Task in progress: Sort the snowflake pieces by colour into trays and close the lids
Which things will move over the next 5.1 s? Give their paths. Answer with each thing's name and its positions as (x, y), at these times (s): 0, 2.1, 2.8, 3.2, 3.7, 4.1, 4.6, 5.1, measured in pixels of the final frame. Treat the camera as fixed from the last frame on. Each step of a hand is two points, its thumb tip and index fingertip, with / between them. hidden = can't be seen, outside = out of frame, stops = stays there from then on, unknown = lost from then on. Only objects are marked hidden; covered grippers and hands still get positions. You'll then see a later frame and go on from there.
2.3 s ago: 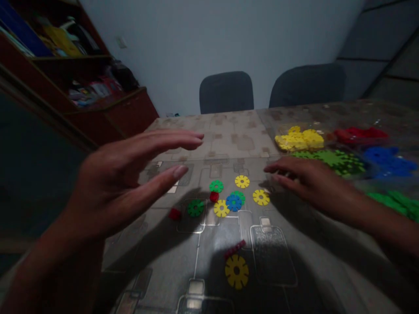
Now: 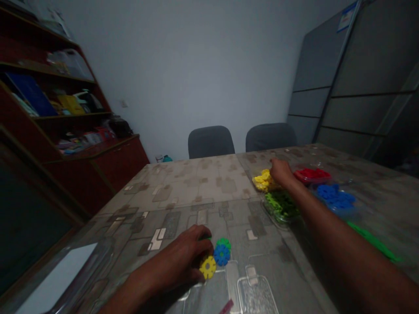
green snowflake piece: (182, 265) (182, 265) (181, 266) (183, 245) (187, 231) (208, 232) (306, 207) hidden
green snowflake piece: (204, 236) (204, 236) (204, 236) (204, 236) (204, 236) (211, 232) (306, 207) hidden
green snowflake piece: (223, 245) (223, 245) (228, 250) (227, 240) (207, 234) (213, 231) (306, 208) hidden
left hand: (199, 282)/(210, 262) (179, 246)/(191, 234) (173, 272)/(181, 257) (174, 248)/(179, 244) (181, 233)/(182, 232) (200, 237)/(198, 236) (197, 239)/(200, 239) (191, 235)/(195, 230)

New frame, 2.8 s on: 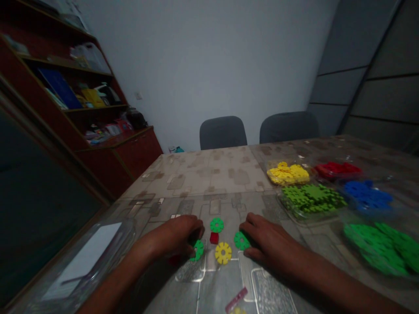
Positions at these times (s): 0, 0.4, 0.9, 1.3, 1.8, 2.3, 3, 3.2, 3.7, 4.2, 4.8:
green snowflake piece: (196, 250) (197, 231) (201, 219) (222, 222) (333, 204) hidden hidden hidden hidden hidden hidden
green snowflake piece: (217, 225) (217, 225) (217, 225) (225, 222) (334, 204) hidden hidden hidden hidden hidden hidden
green snowflake piece: (242, 240) (240, 230) (220, 223) (227, 221) (337, 204) hidden hidden hidden hidden hidden hidden
small red block: (174, 260) (174, 260) (174, 260) (174, 260) (174, 260) (174, 260) (193, 247) (198, 243) (209, 235) (234, 245) (248, 258)
small red block: (214, 238) (214, 238) (214, 238) (214, 238) (214, 238) (214, 238) (214, 238) (214, 238) (214, 238) (238, 248) (255, 244)
long red piece: (236, 300) (236, 300) (236, 300) (236, 300) (236, 300) (236, 300) (236, 300) (236, 300) (248, 276) stops
left hand: (189, 255)/(195, 242) (189, 233)/(193, 230) (196, 220)/(196, 220) (214, 225)/(211, 224) (212, 227)/(214, 227) (205, 223)/(209, 219) (175, 271)/(185, 245) (174, 263)/(183, 253) (211, 248)/(219, 237) (242, 258)/(241, 249) (222, 227)/(231, 221)
right hand: (251, 253)/(244, 242) (247, 238)/(243, 236) (214, 224)/(216, 219) (229, 230)/(226, 226) (331, 202)/(318, 193) (373, 203)/(360, 197) outside/(242, 288) outside/(237, 295) (258, 272)/(252, 269) (257, 264)/(236, 242) (249, 255)/(242, 248)

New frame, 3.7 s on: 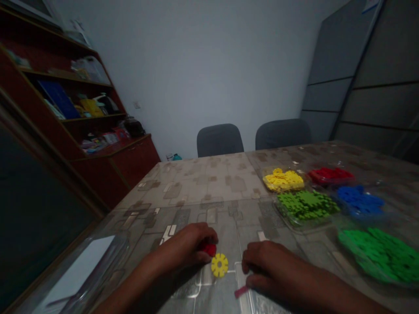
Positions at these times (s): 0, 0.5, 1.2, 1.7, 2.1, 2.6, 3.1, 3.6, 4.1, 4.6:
small red block: (206, 247) (230, 257) (243, 270) hidden hidden hidden hidden hidden hidden hidden
small red block: (211, 249) (234, 260) (251, 255) hidden hidden hidden hidden hidden hidden hidden
long red piece: (244, 290) (245, 288) (245, 288) (245, 288) (245, 288) (245, 288) (241, 289) (282, 206) hidden hidden
left hand: (207, 260)/(215, 248) (238, 270)/(238, 261) (218, 237)/(227, 231) (214, 235)/(224, 229) (210, 232)/(218, 226) (213, 245)/(221, 244) (213, 269)/(221, 254) (211, 282)/(223, 260) (210, 281)/(220, 259) (213, 270)/(218, 255)
right hand: (255, 284)/(249, 281) (253, 276)/(233, 253) (244, 266)/(237, 259) (319, 156)/(317, 158) (321, 152)/(320, 156) (294, 232)/(282, 227) (244, 299)/(242, 294) (289, 209)/(285, 212) (318, 168)/(317, 173) outside

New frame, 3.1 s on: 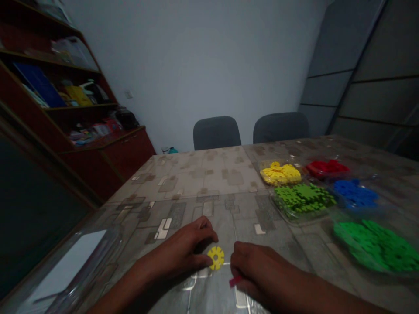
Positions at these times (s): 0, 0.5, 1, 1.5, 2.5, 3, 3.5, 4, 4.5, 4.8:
yellow snowflake piece: (215, 257) (215, 257) (215, 257) (215, 257) (214, 259) (213, 258) (275, 167) hidden hidden hidden
yellow snowflake piece: hidden hidden hidden hidden (217, 256) (216, 255) (277, 165) hidden hidden hidden
long red piece: (236, 280) (279, 199) hidden hidden hidden hidden hidden hidden hidden hidden
left hand: (208, 261)/(217, 247) (206, 274)/(218, 252) (205, 273)/(216, 252) (208, 262)/(214, 247) (197, 247)/(205, 237) (198, 245)/(204, 237) (197, 245)/(204, 236) (199, 248)/(205, 240) (198, 251)/(206, 240) (197, 254)/(206, 242)
right hand: (238, 289)/(237, 284) (285, 202)/(282, 205) (316, 161)/(315, 166) (229, 312)/(227, 313) (219, 274)/(214, 246) (220, 265)/(211, 247) (271, 161)/(272, 160) (275, 262)/(263, 264) (301, 226)/(280, 218) (299, 213)/(294, 215)

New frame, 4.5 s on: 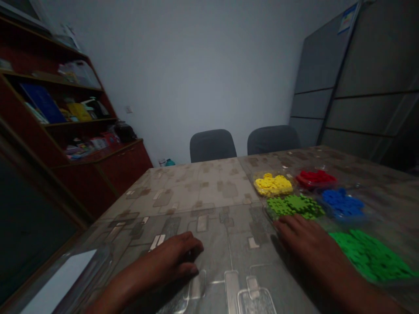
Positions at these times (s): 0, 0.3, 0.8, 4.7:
clear plastic lid: (64, 283) (64, 283) (64, 283) (154, 262)
left hand: (192, 270)/(201, 257) (191, 273)/(200, 260) (190, 275)/(200, 261) (131, 282)/(125, 297)
right hand: (293, 239)/(274, 231) (292, 225)/(287, 227) (289, 224)/(286, 229) unknown

